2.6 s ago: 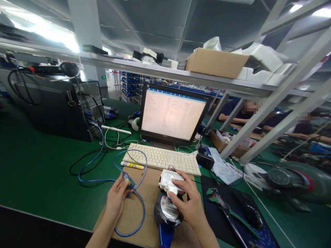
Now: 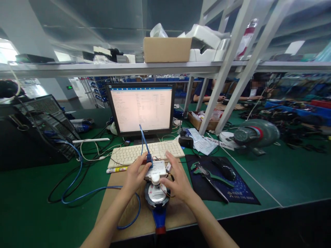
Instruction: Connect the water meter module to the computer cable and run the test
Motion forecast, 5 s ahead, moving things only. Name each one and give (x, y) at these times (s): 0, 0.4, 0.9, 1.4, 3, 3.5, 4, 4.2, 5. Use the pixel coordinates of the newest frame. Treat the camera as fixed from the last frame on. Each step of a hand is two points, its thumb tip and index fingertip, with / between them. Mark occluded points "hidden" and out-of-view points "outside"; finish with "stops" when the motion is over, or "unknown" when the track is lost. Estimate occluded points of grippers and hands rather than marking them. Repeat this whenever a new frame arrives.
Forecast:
black computer mouse: (227, 171) (221, 163) (220, 166) (220, 164) hidden hidden (221, 165) stops
right hand: (161, 177)/(166, 155) (216, 161)/(216, 155) (216, 167)/(216, 159) (218, 165)/(216, 159) unknown

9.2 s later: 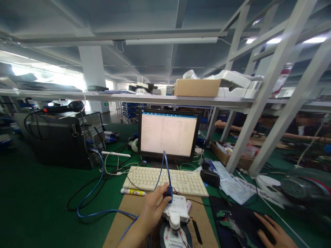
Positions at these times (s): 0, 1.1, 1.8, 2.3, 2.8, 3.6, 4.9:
blue cable with connector: (169, 192) (170, 192) (170, 192) (170, 192) (170, 192) (131, 187) (113, 224)
white water meter module: (175, 207) (175, 207) (175, 207) (175, 207) (175, 207) (175, 207) (163, 182)
black computer mouse: (264, 225) (265, 226) (265, 226) (265, 225) (265, 225) (290, 246) (290, 246)
left hand: (168, 198)/(170, 184) (168, 198)/(169, 185) (168, 198)/(171, 185) (168, 199)/(170, 185) (168, 198)/(170, 185) (134, 192)/(131, 177) (167, 194)/(147, 167)
right hand: (260, 227)/(255, 213) (260, 226)/(256, 214) (261, 226)/(256, 213) (260, 226)/(256, 214) (260, 228)/(256, 214) (275, 225)/(278, 210) (174, 211)/(172, 201)

